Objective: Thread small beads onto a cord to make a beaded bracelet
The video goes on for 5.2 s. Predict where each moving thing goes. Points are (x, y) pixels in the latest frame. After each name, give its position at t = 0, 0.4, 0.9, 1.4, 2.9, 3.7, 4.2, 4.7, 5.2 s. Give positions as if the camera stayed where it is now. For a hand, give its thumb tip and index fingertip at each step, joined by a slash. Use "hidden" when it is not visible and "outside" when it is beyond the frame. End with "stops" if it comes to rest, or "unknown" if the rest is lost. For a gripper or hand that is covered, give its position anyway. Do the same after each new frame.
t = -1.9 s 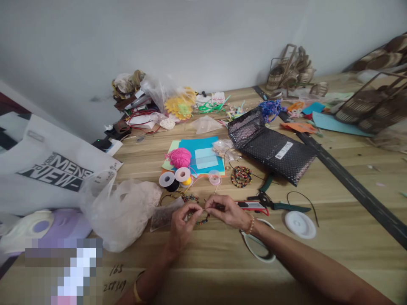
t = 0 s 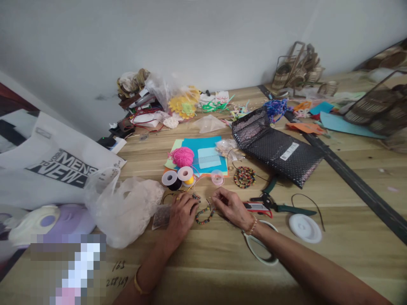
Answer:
left hand: (197, 204)/(200, 204) (198, 204)/(200, 205) (205, 208)/(203, 210) (207, 208)/(205, 210) (209, 210)/(207, 212) (209, 209)/(209, 214) (206, 209)/(205, 213) (204, 207)/(205, 211) (204, 207)/(206, 207)
right hand: (213, 199)/(215, 204) (212, 199)/(214, 202) (211, 205)/(212, 207) (211, 209)/(212, 212) (207, 211)/(210, 210) (207, 212)/(208, 212) (211, 210)/(210, 209) (208, 209)/(205, 206) (209, 203)/(212, 207)

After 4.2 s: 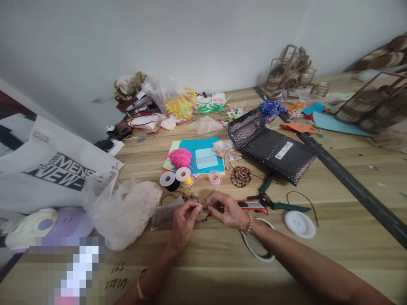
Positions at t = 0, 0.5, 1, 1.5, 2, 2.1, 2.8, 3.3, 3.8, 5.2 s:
left hand: (204, 208)/(203, 212) (201, 207)/(203, 210) (201, 207)/(203, 206) (206, 220)/(207, 223) (191, 211)/(194, 213) (191, 210)/(193, 212) (194, 205)/(195, 209) (192, 220)/(194, 223) (192, 214)/(198, 211) (194, 206)/(197, 205)
right hand: (209, 210)/(208, 209) (206, 208)/(203, 205) (207, 203)/(209, 206) (208, 200)/(212, 204) (209, 203)/(211, 207) (209, 203)/(210, 207) (209, 202)/(211, 206) (210, 201)/(211, 205) (211, 200)/(211, 204) (209, 203)/(209, 207)

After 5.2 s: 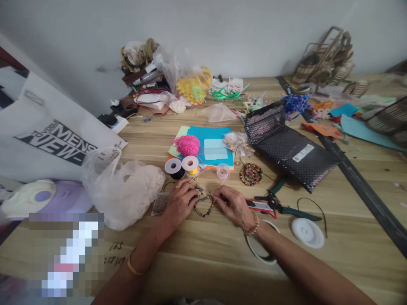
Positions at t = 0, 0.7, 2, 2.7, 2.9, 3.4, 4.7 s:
left hand: (198, 197)/(201, 196) (197, 192)/(199, 193) (213, 198)/(210, 199) (214, 199)/(211, 200) (214, 199)/(212, 199) (213, 199)/(211, 200) (210, 198)/(211, 200)

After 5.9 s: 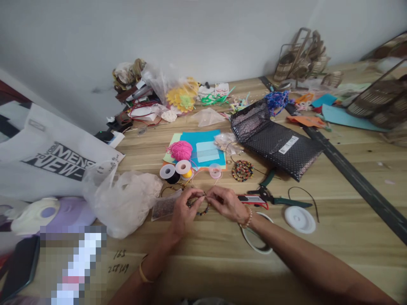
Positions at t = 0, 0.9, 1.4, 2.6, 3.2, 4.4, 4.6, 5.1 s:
left hand: (203, 198)/(204, 195) (203, 217)/(204, 223) (189, 207)/(197, 206) (199, 202)/(200, 200) (201, 196)/(204, 197) (199, 212)/(208, 211) (199, 214)/(209, 214) (202, 216)/(211, 214)

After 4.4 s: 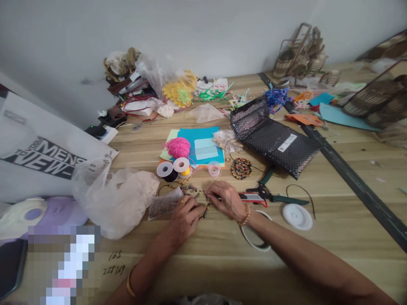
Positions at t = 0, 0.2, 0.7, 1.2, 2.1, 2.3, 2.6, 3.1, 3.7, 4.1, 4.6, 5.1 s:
left hand: (198, 211)/(207, 210) (198, 213)/(208, 212) (201, 215)/(210, 212) (205, 215)/(209, 214) (204, 214)/(207, 214) (204, 216)/(207, 217) (204, 216)/(207, 216) (203, 217)/(208, 216) (197, 216)/(202, 217) (197, 218)/(199, 220) (199, 219)/(201, 221) (195, 218)/(199, 218)

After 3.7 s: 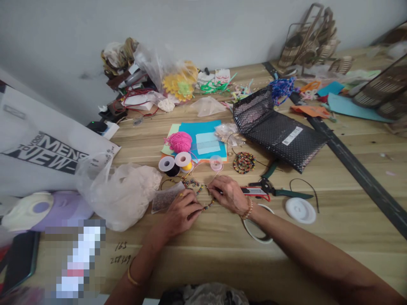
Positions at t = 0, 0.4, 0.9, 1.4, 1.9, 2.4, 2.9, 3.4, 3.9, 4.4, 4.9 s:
left hand: (199, 210)/(204, 211) (199, 212)/(201, 213) (201, 213)/(203, 214) (197, 211)/(201, 212) (197, 211)/(199, 213) (198, 211)/(199, 212) (194, 208)/(198, 212) (198, 209)/(199, 211) (192, 206)/(196, 208) (195, 208)/(197, 211) (194, 208)/(198, 212)

